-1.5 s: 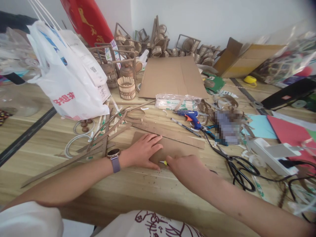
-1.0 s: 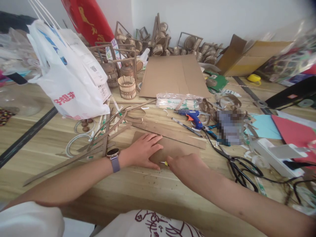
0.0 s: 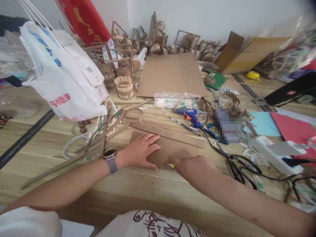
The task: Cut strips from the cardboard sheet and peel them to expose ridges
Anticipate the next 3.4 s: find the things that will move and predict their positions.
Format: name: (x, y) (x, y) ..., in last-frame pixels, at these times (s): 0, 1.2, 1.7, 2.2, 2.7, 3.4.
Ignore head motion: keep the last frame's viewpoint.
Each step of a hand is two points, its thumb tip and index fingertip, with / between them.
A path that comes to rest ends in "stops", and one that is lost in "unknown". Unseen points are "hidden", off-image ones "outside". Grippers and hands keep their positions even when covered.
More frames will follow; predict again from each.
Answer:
yellow and black utility knife: (173, 166) (190, 171) (198, 174) (208, 177) (222, 179) (169, 165)
right hand: (187, 168)/(178, 166) (207, 172)/(194, 170) (216, 172)/(197, 166) (219, 175)/(215, 175) (221, 175)/(226, 179) (172, 166)/(175, 167)

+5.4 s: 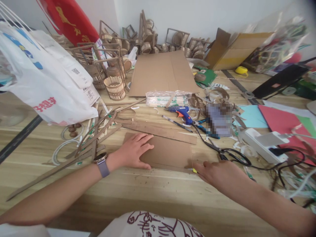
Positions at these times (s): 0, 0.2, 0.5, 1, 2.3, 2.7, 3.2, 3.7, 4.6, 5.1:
yellow and black utility knife: hidden (203, 172) (205, 173) (171, 166) (208, 173) (196, 170) (157, 165) (155, 164) (169, 165) (190, 164)
small brown cardboard sheet: (157, 151) (157, 152) (158, 152) (158, 151) (158, 152) (165, 153) (159, 150) (159, 150) (159, 152) (160, 153)
left hand: (151, 171)/(152, 147) (151, 171)/(152, 147) (151, 171)/(152, 147) (151, 170)/(152, 147) (151, 170)/(152, 147) (163, 176)/(158, 147) (148, 178)/(151, 144) (148, 173)/(151, 145) (147, 171)/(151, 146) (146, 170)/(151, 145)

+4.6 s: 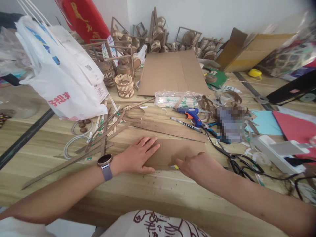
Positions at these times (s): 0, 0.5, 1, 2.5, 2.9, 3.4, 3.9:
yellow and black utility knife: (177, 167) (199, 167) (166, 165) (159, 166) (153, 165) stops
small brown cardboard sheet: (166, 153) (168, 154) (168, 151) (172, 148) stops
left hand: (154, 171)/(159, 146) (153, 170)/(158, 145) (153, 172)/(159, 145) (166, 150)/(168, 138) (167, 155)/(166, 140) (166, 155)/(171, 145) (166, 155)/(172, 145)
right hand: (190, 165)/(182, 165) (198, 168)/(200, 167) (168, 167)/(171, 166) (162, 168)/(165, 166) (159, 165)/(159, 162) (159, 165)/(160, 165) (165, 166)/(160, 166)

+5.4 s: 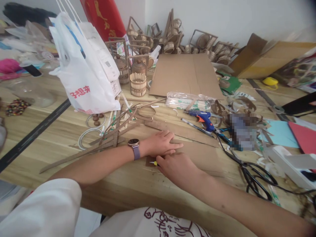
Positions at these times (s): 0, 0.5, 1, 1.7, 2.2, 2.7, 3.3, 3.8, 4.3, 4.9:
yellow and black utility knife: (156, 163) (155, 164) (194, 169) (154, 163) (153, 164) (176, 167) (185, 131) (196, 135) stops
small brown cardboard sheet: (186, 151) (186, 152) (183, 156) (187, 152) (186, 153) (183, 152) (185, 159) (185, 162) (188, 158) (189, 149)
left hand: (173, 151)/(181, 146) (173, 152)/(181, 146) (174, 152)/(181, 146) (173, 150)/(181, 146) (173, 151)/(181, 146) (174, 152)/(181, 146) (175, 176)/(180, 150) (171, 180)/(179, 154) (169, 154)/(167, 152) (170, 149)/(161, 147)
right hand: (163, 164)/(165, 163) (170, 165)/(166, 164) (194, 168)/(194, 168) (163, 163)/(164, 164) (168, 165)/(162, 164) (189, 167)/(183, 168) (187, 135)/(187, 130) (192, 168)/(190, 155) (210, 166)/(201, 163) (209, 159)/(205, 148)

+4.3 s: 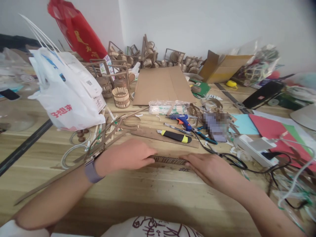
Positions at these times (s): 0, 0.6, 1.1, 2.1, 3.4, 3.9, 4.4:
yellow and black utility knife: (175, 136) (175, 136) (175, 136) (171, 134) (213, 181) (214, 183) (214, 185)
small brown cardboard sheet: (169, 158) (170, 149) (168, 160) (159, 168) (157, 162) stops
left hand: (152, 157)/(151, 156) (153, 153)/(146, 153) (145, 166)/(149, 164) (148, 184)/(144, 176) (146, 177)/(143, 168) (159, 181)/(162, 154) (165, 178)/(165, 153)
right hand: (187, 161)/(181, 161) (187, 155)/(184, 147) (190, 168)/(186, 166) (173, 137)/(172, 131) (214, 183)/(206, 179) (217, 185)/(208, 181) (214, 188)/(207, 187)

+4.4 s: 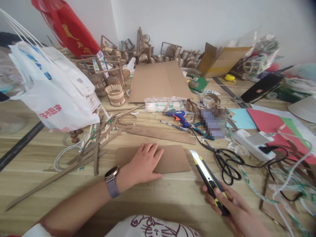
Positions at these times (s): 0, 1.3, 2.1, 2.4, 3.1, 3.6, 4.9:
yellow and black utility knife: (210, 182) (222, 178) (206, 181) (205, 182) (206, 180) (205, 184) (198, 162)
small brown cardboard sheet: (155, 160) (154, 158) (149, 158) (148, 158) (150, 157) (150, 157) (157, 155)
left hand: (161, 176)/(162, 151) (159, 174)/(162, 150) (153, 173)/(164, 158) (155, 174)/(163, 158) (160, 170)/(167, 156) (160, 170)/(166, 156) (163, 151)/(167, 145)
right hand: (210, 185)/(204, 184) (220, 180)/(218, 167) (207, 184)/(198, 171) (206, 185)/(197, 172) (207, 183)/(199, 169) (206, 188)/(199, 173) (199, 165)/(194, 155)

